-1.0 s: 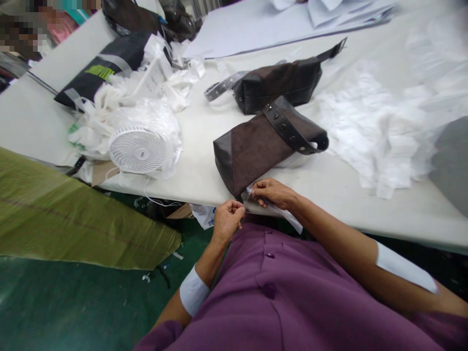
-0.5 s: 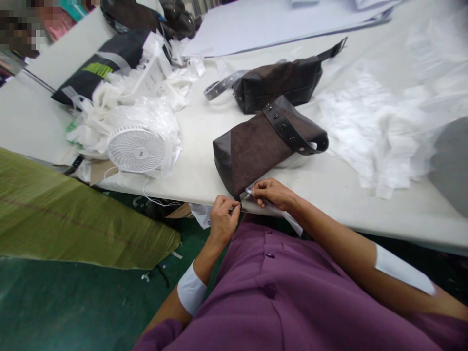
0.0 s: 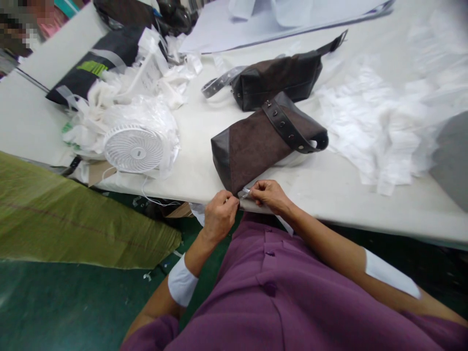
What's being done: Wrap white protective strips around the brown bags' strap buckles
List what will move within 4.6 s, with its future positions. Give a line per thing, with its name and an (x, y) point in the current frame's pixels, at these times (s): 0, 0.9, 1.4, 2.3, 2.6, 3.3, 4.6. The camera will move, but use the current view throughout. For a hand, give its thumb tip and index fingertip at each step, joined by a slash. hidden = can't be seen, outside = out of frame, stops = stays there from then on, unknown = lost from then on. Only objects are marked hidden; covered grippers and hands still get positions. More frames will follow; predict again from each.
white protective strip: (282, 220) (259, 197) (268, 189) (286, 208) (275, 211) (282, 215) hidden
left hand: (236, 202)/(238, 205) (261, 172)/(257, 177) (273, 174)/(273, 181) (251, 218)/(254, 207) (241, 208)/(236, 195) (245, 196)/(247, 196) (279, 175)/(280, 173)
right hand: (249, 193)/(252, 195) (262, 191)/(260, 191) (272, 192)/(269, 191) (261, 195)/(264, 194) (252, 193)/(252, 192) (255, 194)/(259, 194) (275, 181)/(273, 189)

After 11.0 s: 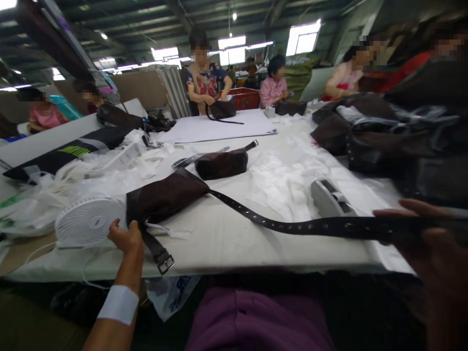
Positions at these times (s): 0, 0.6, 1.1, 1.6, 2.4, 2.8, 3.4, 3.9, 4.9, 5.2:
brown bag with studded strap: hidden (224, 195) (235, 201) (228, 200) (192, 195) (165, 206) (164, 206) (163, 206) (164, 205) (167, 204)
long clear plastic sleeve: hidden hidden hidden (409, 255) (422, 231) (426, 186) (301, 185) (292, 190) (280, 200) (282, 201)

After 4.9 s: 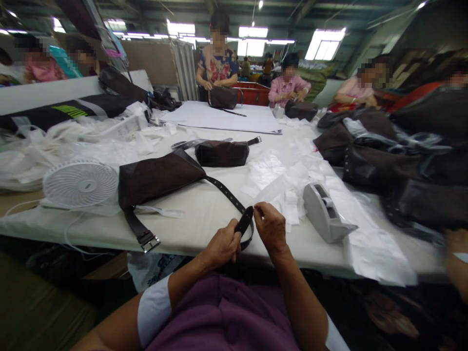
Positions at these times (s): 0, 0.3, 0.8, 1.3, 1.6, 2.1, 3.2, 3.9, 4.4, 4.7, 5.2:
long clear plastic sleeve: (272, 192) (274, 193) (273, 195) (280, 190) (286, 187) (318, 195) (304, 196) (290, 187) (292, 181) (269, 173) (271, 176)
left hand: (240, 235)/(241, 235) (250, 224)/(252, 224) (240, 243)/(239, 220) (235, 252)/(232, 238) (252, 229)/(249, 219) unknown
right hand: (256, 208)/(253, 210) (258, 211)/(254, 213) (263, 216)/(261, 217) (272, 212)/(268, 212) (267, 214)/(262, 216) (311, 204)/(309, 203) (290, 208)/(286, 208) (274, 203)/(272, 202) (277, 194)/(273, 194) (248, 194)/(244, 195) (243, 195)/(242, 196)

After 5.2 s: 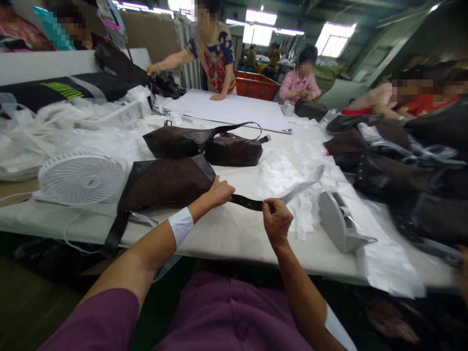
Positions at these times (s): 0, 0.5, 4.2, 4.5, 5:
brown bag with studded strap: (168, 183) (176, 187) (334, 142) (330, 145) (330, 145)
brown bag with studded strap: (175, 141) (175, 141) (191, 133) (180, 136) (175, 130)
long clear plastic sleeve: (301, 186) (289, 181) (333, 178) stops
left hand: (230, 199)/(229, 199) (245, 196)/(241, 195) (226, 134)/(229, 128) (217, 128)/(218, 119) (207, 119)/(207, 116)
right hand: (267, 204)/(264, 204) (255, 193)/(251, 193) (306, 134)/(309, 130) (262, 131)/(270, 128) (233, 146)/(236, 137)

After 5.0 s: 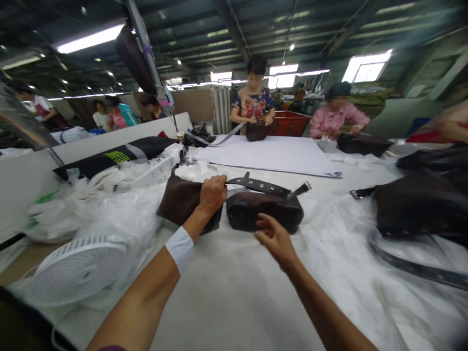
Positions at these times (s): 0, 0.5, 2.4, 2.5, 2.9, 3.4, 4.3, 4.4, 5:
brown bag with studded strap: (188, 203) (219, 279) (245, 320) stops
small white fan: (77, 270) (77, 270) hidden hidden hidden (79, 291) stops
left hand: (226, 188)/(227, 184) outside unknown
right hand: (260, 228)/(264, 211) (295, 345)/(295, 312) outside outside outside outside outside outside outside

